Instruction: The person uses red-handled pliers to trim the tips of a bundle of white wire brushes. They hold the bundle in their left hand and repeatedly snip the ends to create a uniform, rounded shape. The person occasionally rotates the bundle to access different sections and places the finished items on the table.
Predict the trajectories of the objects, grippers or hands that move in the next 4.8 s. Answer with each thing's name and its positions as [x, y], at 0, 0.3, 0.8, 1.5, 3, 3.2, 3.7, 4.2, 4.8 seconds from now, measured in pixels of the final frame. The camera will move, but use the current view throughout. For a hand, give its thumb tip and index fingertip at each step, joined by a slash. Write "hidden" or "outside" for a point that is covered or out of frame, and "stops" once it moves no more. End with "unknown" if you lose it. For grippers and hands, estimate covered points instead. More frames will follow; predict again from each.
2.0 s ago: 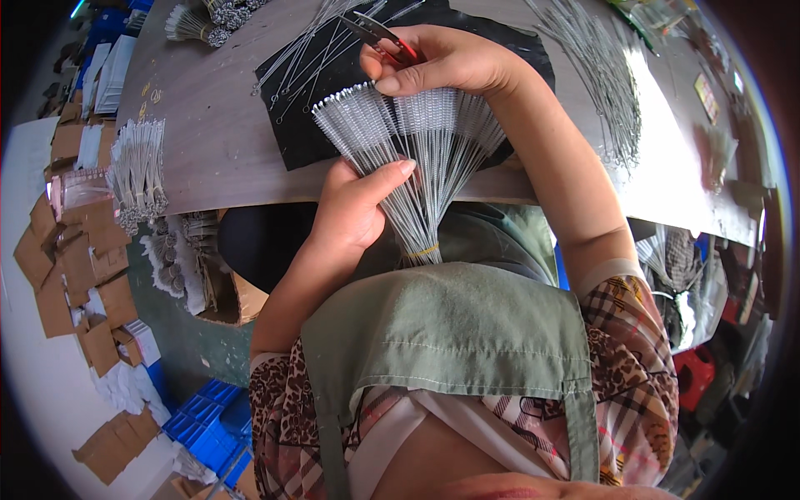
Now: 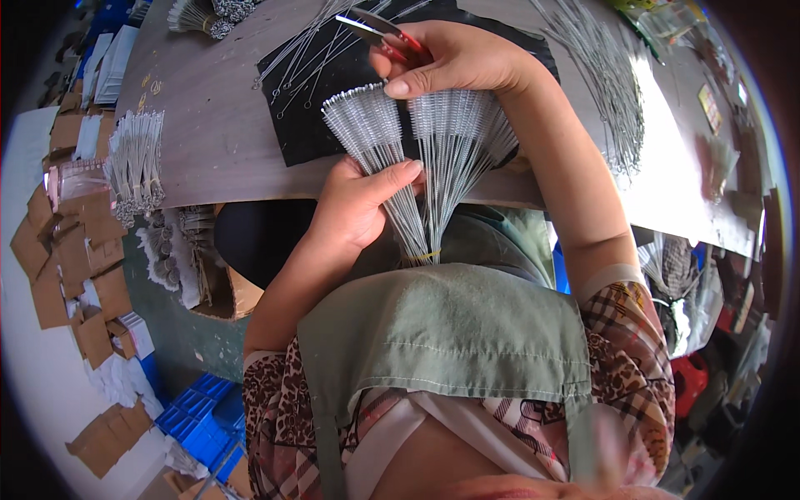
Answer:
red-handled snips: [388, 37] [385, 40] [394, 45] [388, 52] [362, 63] [367, 48] [364, 64] [375, 61] [379, 40]
left hand: [413, 166]/[412, 150] [410, 165]/[412, 145] [408, 169]/[407, 151] [407, 167]/[408, 146] [413, 158]/[404, 150] [394, 155]/[396, 147] [388, 161]/[394, 151] [391, 166]/[391, 156] [395, 155]/[392, 144]
right hand: [384, 99]/[408, 83] [390, 101]/[397, 90] [388, 103]/[397, 89] [387, 103]/[389, 88] [357, 102]/[385, 91] [366, 95]/[385, 85] [368, 96]/[374, 86] [375, 104]/[386, 89] [389, 76]/[383, 74]

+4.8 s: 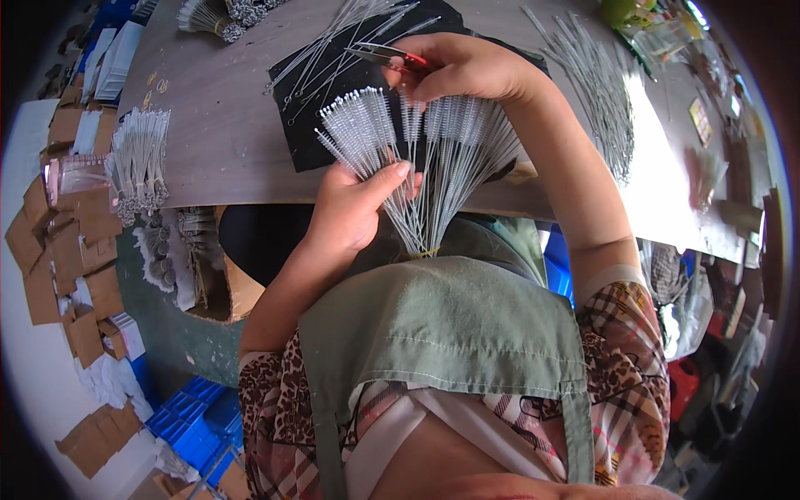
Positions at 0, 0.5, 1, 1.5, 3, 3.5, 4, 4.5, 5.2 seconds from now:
red-handled snips: [394, 57] [362, 30] [375, 40] [367, 40] [371, 42] [374, 39] outside hidden hidden
banded bundle of white wire brushes: [419, 162] [411, 143] [406, 146] [406, 145] [409, 144] [413, 138] [445, 125] [199, 239] [321, 316]
small bunch of loose wire brushes: [335, 50] [335, 50] [335, 50] [335, 50] [335, 50] [335, 50] [335, 50] [320, 61] [336, 70]
left hand: [403, 165]/[399, 155] [402, 143]/[400, 135] [391, 144]/[387, 128] [389, 143]/[388, 131] [385, 131]/[395, 123] [407, 143]/[400, 126] [423, 173]/[402, 101] [228, 275]/[223, 231] [333, 310]/[330, 319]
right hand: [402, 92]/[395, 90] [361, 79]/[376, 71] [379, 81]/[387, 69] [383, 74]/[378, 72] [378, 77]/[362, 70] [372, 63]/[374, 69] outside/[414, 9] [365, 63]/[328, 32] [375, 23]/[364, 29]

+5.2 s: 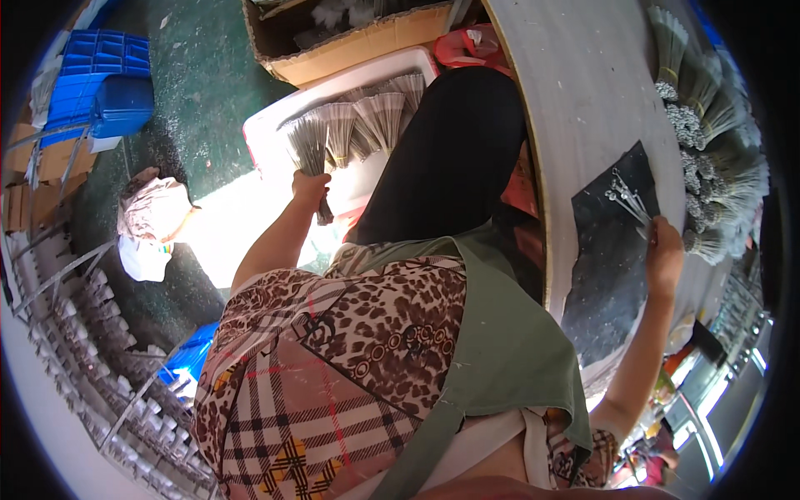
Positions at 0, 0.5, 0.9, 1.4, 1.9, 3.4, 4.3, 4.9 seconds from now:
red-handled snips: hidden hidden hidden [691, 301] [575, 310] [565, 323] [584, 328] [570, 303]
banded bundle of white wire brushes: [311, 162] [345, 116] hidden hidden hidden hidden hidden hidden
banded bundle of white wire brushes: [712, 244] [712, 244] [712, 244] [710, 279] [627, 258] [503, 286] [518, 290] [522, 288]
small bunch of loose wire brushes: [632, 205] [655, 225] [653, 280] stops
left hand: [328, 176]/[310, 172] [353, 133]/[322, 117] [370, 94]/[369, 94] [492, 66]/[491, 53] [621, 277]/[633, 246] [479, 274]/[519, 257] [483, 286]/[525, 270] [479, 278]/[520, 273]
right hand: [657, 230]/[655, 223] [645, 238]/[651, 227] [699, 239]/[687, 254] [687, 282]/[681, 280] [548, 305]/[575, 273] [569, 342]/[557, 321] [568, 324]/[572, 311] [559, 307]/[568, 295]

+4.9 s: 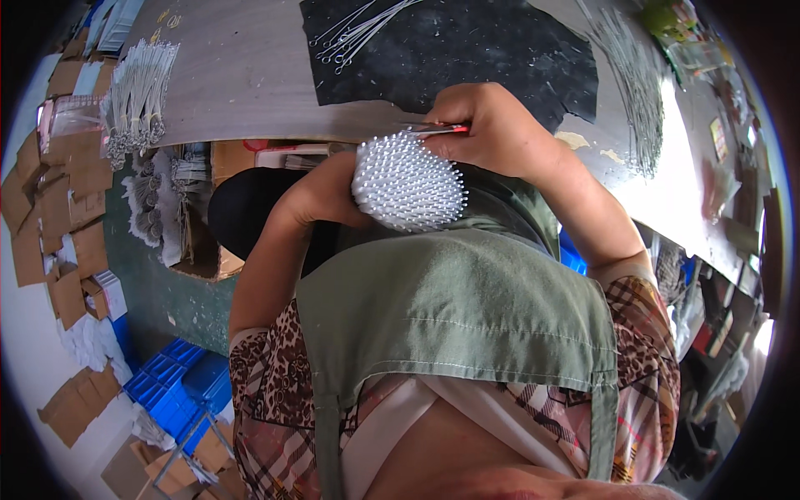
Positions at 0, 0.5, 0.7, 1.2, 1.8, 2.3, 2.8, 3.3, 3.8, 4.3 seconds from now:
red-handled snips: [438, 129] [445, 114] [523, 73] [485, 121] [434, 186] [612, 4] [535, 55] [474, 103] [454, 114] [440, 121]
banded bundle of white wire brushes: [408, 182] [411, 178] [413, 178] [421, 169] [413, 173] [408, 166] [347, 152] [348, 150] [354, 162] [350, 174]
single white wire brush: hidden [424, 134] [454, 101] hidden hidden hidden hidden hidden hidden hidden
single white wire brush: hidden hidden hidden hidden hidden [509, 51] [631, 78] hidden hidden hidden
left hand: [378, 225]/[402, 173] [386, 222]/[410, 171] [388, 222]/[411, 168] [407, 205]/[404, 161] [406, 208]/[400, 165] [401, 207]/[390, 159] [380, 180]/[378, 138] [372, 169]/[377, 136] [370, 166]/[373, 143] [394, 175]/[402, 148]
right hand: [434, 147]/[428, 130] [426, 134]/[422, 126] [480, 78]/[481, 72] [660, 35]/[654, 27] [444, 167]/[431, 157] [582, 8]/outside [628, 39]/[626, 33] [455, 126]/[439, 108] [419, 173]/[408, 121] [408, 182]/[394, 131]

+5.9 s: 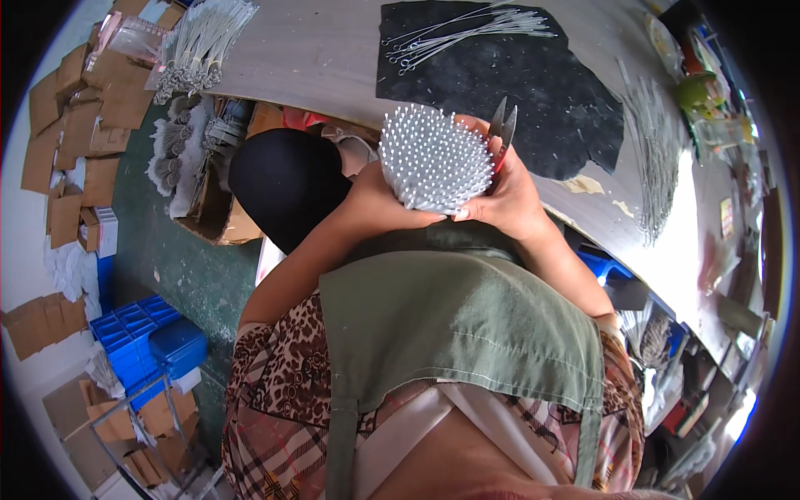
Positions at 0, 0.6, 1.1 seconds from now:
banded bundle of white wire brushes: [434, 160] [408, 148] [418, 144]
left hand: [443, 216]/[441, 163] [441, 180]/[446, 151] [443, 173]/[451, 146]
right hand: [452, 217]/[460, 119] [446, 201]/[457, 120] [452, 194]/[466, 123]

